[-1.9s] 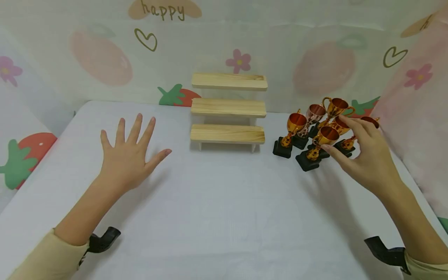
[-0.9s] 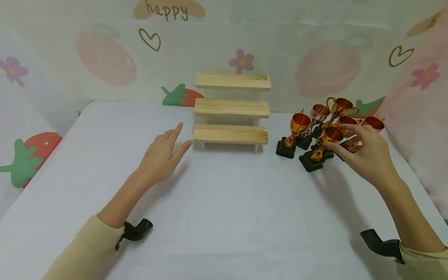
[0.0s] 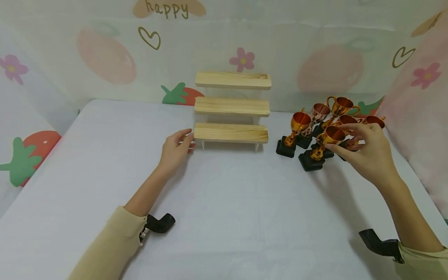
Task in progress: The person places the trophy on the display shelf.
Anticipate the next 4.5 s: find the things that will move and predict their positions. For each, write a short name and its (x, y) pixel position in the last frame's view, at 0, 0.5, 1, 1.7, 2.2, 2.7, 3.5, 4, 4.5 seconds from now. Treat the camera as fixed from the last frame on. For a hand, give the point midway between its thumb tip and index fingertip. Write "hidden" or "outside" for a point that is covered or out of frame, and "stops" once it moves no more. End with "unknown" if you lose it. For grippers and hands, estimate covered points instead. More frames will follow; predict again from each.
gold trophy with black base: (323, 148) (320, 147) (313, 143) (302, 134) (290, 122) (282, 114) (262, 96) (253, 84) (246, 74)
right hand: (323, 138) (322, 137) (315, 133) (301, 121) (290, 109) (281, 99) (261, 81) (252, 69) (245, 58)

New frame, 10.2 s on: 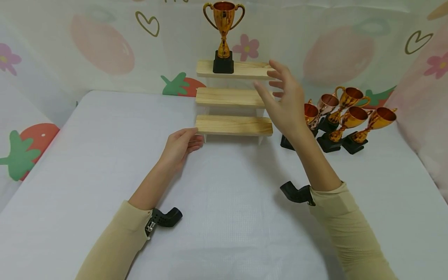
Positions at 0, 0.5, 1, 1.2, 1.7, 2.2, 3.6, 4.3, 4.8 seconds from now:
right hand: (257, 77) (263, 87) (268, 93) (271, 96) (276, 100) (286, 101) (297, 109) (292, 111) (289, 110)

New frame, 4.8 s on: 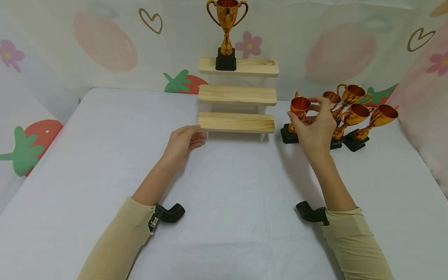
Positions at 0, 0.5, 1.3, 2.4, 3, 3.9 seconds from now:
gold trophy with black base: (295, 121) (294, 119) (297, 117) (299, 104) (299, 85) (284, 53)
right hand: (291, 108) (292, 108) (294, 104) (300, 90) (301, 70) (287, 37)

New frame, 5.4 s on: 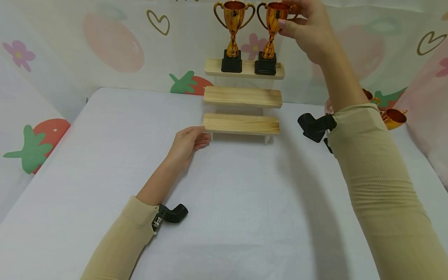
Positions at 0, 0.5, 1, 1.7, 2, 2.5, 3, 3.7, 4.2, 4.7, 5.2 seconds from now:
right hand: (272, 19) (271, 23) (274, 23) (289, 45) (291, 55) (293, 71) (294, 82) (302, 88) (323, 84) (333, 86) (330, 87)

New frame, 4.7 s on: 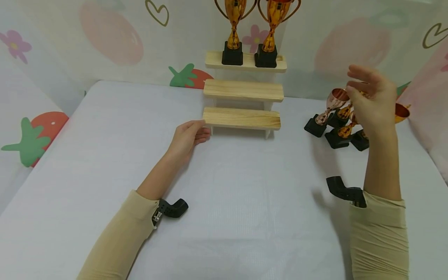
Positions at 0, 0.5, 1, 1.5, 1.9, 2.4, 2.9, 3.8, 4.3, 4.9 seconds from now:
rose-bronze trophy with black base: (327, 113) (327, 113) (325, 112) (324, 113) (322, 112) (319, 113) (317, 114) (314, 115) (311, 113) (310, 107)
right hand: (336, 80) (333, 81) (332, 82) (324, 87) (316, 91) (311, 96) (307, 99) (305, 102) (305, 99) (307, 93)

